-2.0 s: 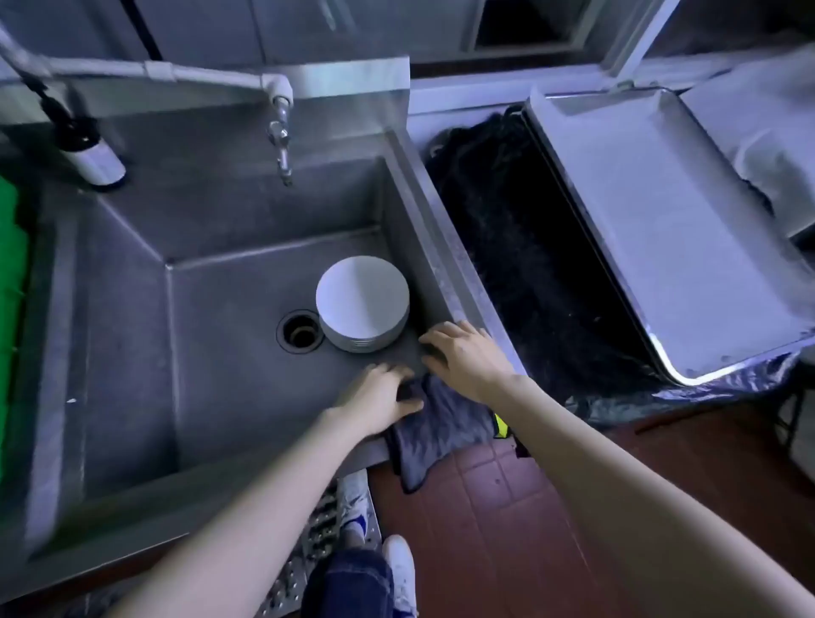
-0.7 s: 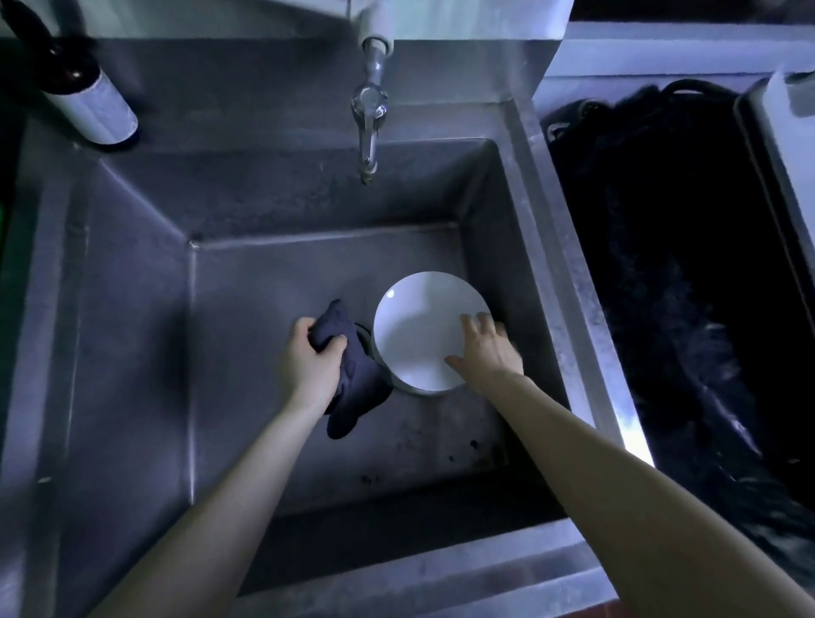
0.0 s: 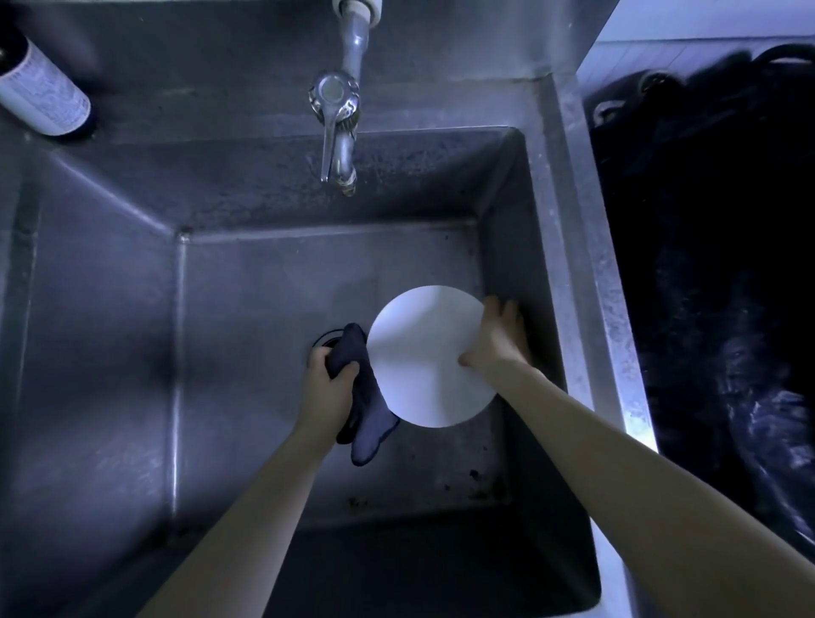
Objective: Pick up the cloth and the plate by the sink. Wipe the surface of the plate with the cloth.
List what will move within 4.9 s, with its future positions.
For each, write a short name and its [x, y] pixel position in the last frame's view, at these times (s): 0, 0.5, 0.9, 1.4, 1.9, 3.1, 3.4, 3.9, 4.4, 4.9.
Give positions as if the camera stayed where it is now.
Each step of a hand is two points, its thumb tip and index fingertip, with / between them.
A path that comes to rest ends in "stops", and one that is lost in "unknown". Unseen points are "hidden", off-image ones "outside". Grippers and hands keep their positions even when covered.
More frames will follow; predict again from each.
dark grey and yellow cloth: [363, 398] [339, 401] [183, 319] [3, 414] outside outside hidden hidden hidden hidden
round white plate: [434, 356] [424, 358] [331, 347] [117, 351] [106, 334] [41, 398] [44, 231] [15, 318] outside outside
left hand: [349, 364]/[344, 356] [321, 373]/[314, 369] [217, 370]/[198, 350] [116, 447]/[112, 324] [23, 317]/[29, 204] [16, 296]/outside outside outside unknown
right hand: [463, 365]/[487, 315] [467, 309]/[465, 311] [393, 327]/[376, 324] [191, 328]/[124, 346] [161, 256]/[178, 331] [131, 199]/[113, 279] unknown

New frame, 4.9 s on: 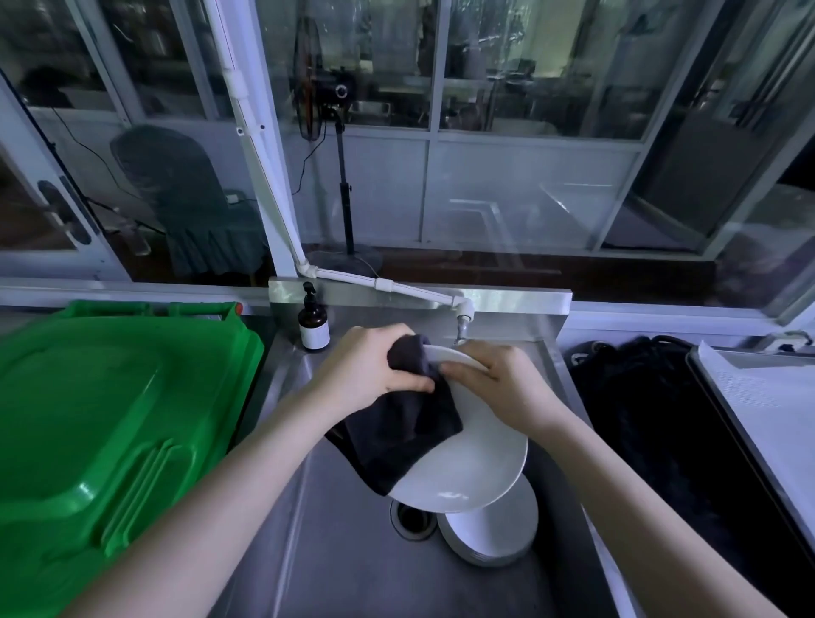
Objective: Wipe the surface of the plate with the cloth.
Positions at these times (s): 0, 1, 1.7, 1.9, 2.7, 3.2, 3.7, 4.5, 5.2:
dark grey and yellow cloth: [397, 420] [387, 432] [388, 410] [386, 409] [380, 443] [399, 397] [397, 408] [389, 442] [393, 394]
round white plate: [443, 429] [441, 445] [435, 418] [437, 406] [440, 449] [432, 368] [449, 401] [451, 442] [444, 396]
left hand: [439, 389]/[420, 355] [431, 395]/[419, 372] [428, 362]/[412, 336] [404, 345]/[388, 336] [421, 393]/[400, 379] [366, 335]/[360, 354] [410, 340]/[394, 332] [428, 384]/[410, 370] [416, 329]/[394, 322]
right hand: [443, 365]/[461, 381] [439, 375]/[468, 400] [430, 351]/[452, 362] [451, 332]/[487, 360] [447, 371]/[474, 394] [499, 346]/[487, 374] [473, 328]/[490, 363] [450, 362]/[482, 391] [477, 331]/[481, 344]

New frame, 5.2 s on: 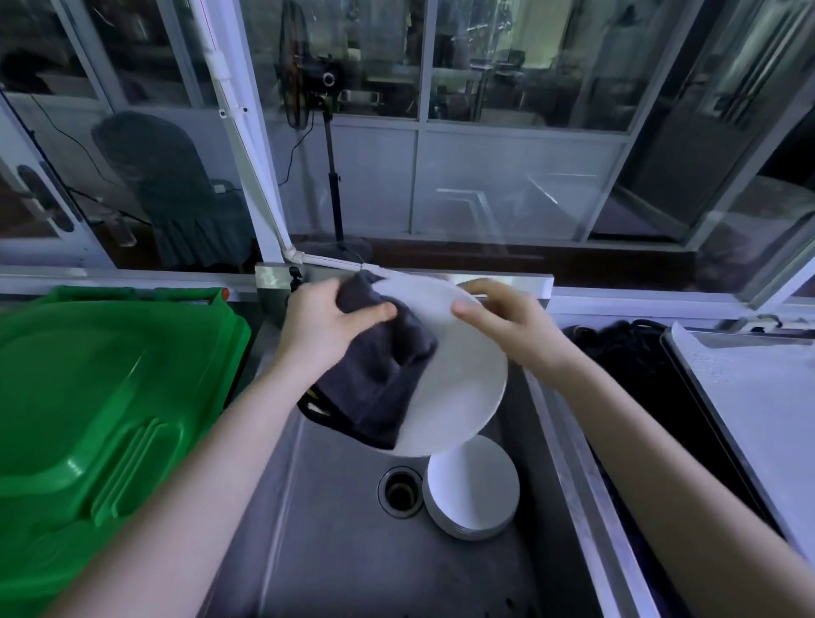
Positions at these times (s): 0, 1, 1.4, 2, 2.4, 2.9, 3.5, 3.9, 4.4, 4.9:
dark grey and yellow cloth: [372, 366] [374, 406] [369, 392] [367, 393] [379, 383] [349, 367] [330, 309] [377, 322] [379, 312] [390, 290]
round white plate: [420, 366] [429, 413] [418, 383] [415, 402] [400, 344] [397, 346] [402, 374] [407, 378] [416, 377] [437, 362]
left hand: [394, 303]/[373, 297] [415, 352]/[394, 343] [369, 322]/[357, 322] [404, 338]/[389, 315] [334, 336]/[331, 360] [332, 303]/[330, 317] [300, 277]/[298, 285] [423, 335]/[421, 286] [418, 311]/[413, 274] [384, 304]/[388, 273]
right hand: [450, 303]/[456, 316] [407, 326]/[416, 335] [444, 304]/[480, 336] [410, 323]/[442, 345] [474, 331]/[455, 332] [428, 369]/[401, 359] [418, 358]/[411, 367] [449, 322]/[419, 358] [449, 322]/[439, 375] [506, 309]/[472, 330]

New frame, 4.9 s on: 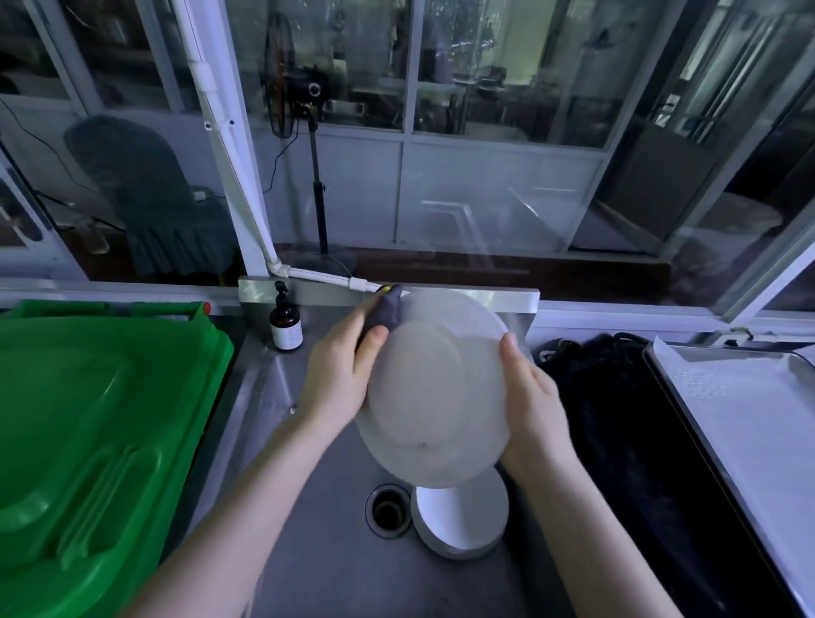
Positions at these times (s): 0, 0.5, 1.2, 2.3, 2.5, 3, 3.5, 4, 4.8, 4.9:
dark grey and yellow cloth: [383, 312] [398, 311] [386, 390] [387, 376] [404, 377] [402, 385] [394, 346] [425, 412] [475, 403] [469, 444]
round white plate: [433, 387] [439, 381] [439, 357] [431, 385] [442, 371] [436, 377] [440, 402] [443, 391] [522, 417] [529, 412]
left hand: [378, 327]/[382, 295] [397, 325]/[401, 288] [436, 406]/[435, 366] [428, 381]/[436, 350] [413, 399]/[421, 363] [442, 398]/[450, 361] [387, 350]/[397, 321] [488, 409]/[487, 380] [476, 380]/[475, 364] [451, 374]/[454, 377]
right hand: [503, 335]/[468, 354] [511, 330]/[478, 339] [509, 318]/[473, 332] [492, 331]/[455, 347] [508, 322]/[476, 336] [497, 327]/[465, 336] [510, 344]/[477, 370] [513, 356]/[477, 361] [567, 372]/[546, 418] [546, 392]/[568, 435]

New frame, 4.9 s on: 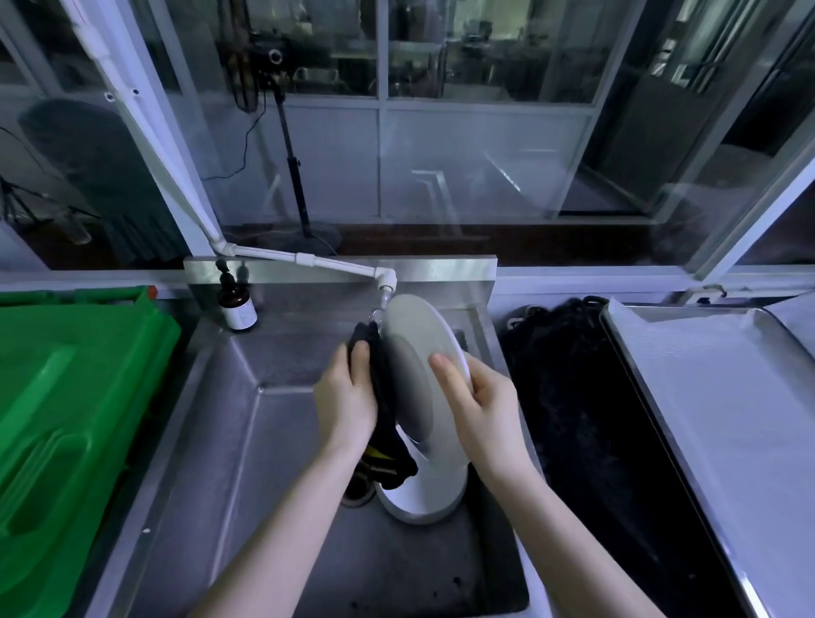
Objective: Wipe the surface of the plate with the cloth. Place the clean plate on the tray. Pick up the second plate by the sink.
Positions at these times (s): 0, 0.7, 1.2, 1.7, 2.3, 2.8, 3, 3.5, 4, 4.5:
dark grey and yellow cloth: [379, 414] [378, 458] [522, 438] [686, 375] [683, 384] [679, 382] [626, 387] [384, 458] [371, 499] [378, 491]
round white plate: [427, 380] [441, 396] [581, 404] [747, 393] [710, 400] stops
round white plate: [427, 484] [427, 484] [427, 484] [427, 484] [427, 484] [427, 484] [427, 484] [427, 484] [427, 484] [418, 463]
left hand: [359, 344]/[368, 348] [391, 380]/[388, 371] [549, 366]/[540, 357] [703, 346]/[693, 337] [692, 356]/[684, 351] [686, 347]/[678, 339] [625, 347]/[619, 339] [384, 418]/[374, 422] [375, 465]/[370, 457] [379, 463]/[371, 464]
right hand: [434, 358]/[454, 401] [476, 424]/[489, 377] [673, 434]/[663, 430] outside [773, 434]/[776, 427] [773, 437]/[780, 432] [728, 418]/[723, 410] [491, 461]/[493, 440] [442, 481]/[462, 447] [437, 485]/[455, 457]

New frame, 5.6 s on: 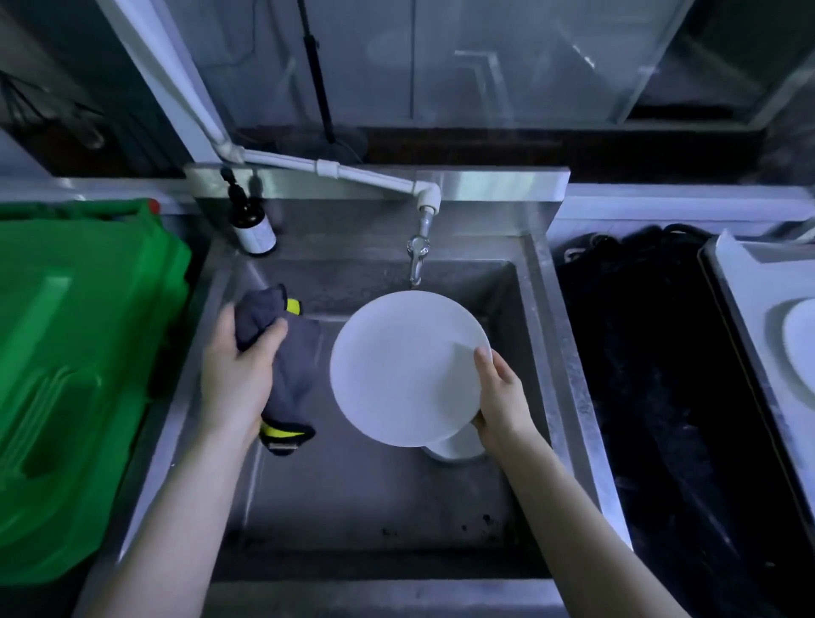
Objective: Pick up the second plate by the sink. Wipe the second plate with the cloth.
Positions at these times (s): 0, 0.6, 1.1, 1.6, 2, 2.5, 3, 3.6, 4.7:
dark grey and yellow cloth: [283, 370] [427, 362] [377, 287] [350, 316] [335, 265] [304, 246] [330, 323] [321, 253] [367, 278]
round white plate: [410, 368] [435, 333] [399, 356] [373, 310] [402, 288] [338, 337] [367, 297] [349, 333] [367, 326]
left hand: [279, 317]/[265, 304] [461, 404]/[463, 359] [425, 297]/[444, 246] [414, 350]/[445, 290] [351, 299]/[365, 240] [375, 260]/[385, 197] [405, 353]/[436, 285] [351, 245]/[345, 175] [339, 303]/[393, 227]
right hand: [476, 345]/[462, 342] [507, 311]/[482, 314] [490, 306]/[453, 322] [474, 266]/[433, 280] [512, 233]/[481, 284] [451, 277]/[423, 339] [471, 256]/[427, 272] [455, 254]/[435, 301] [471, 272]/[444, 320]

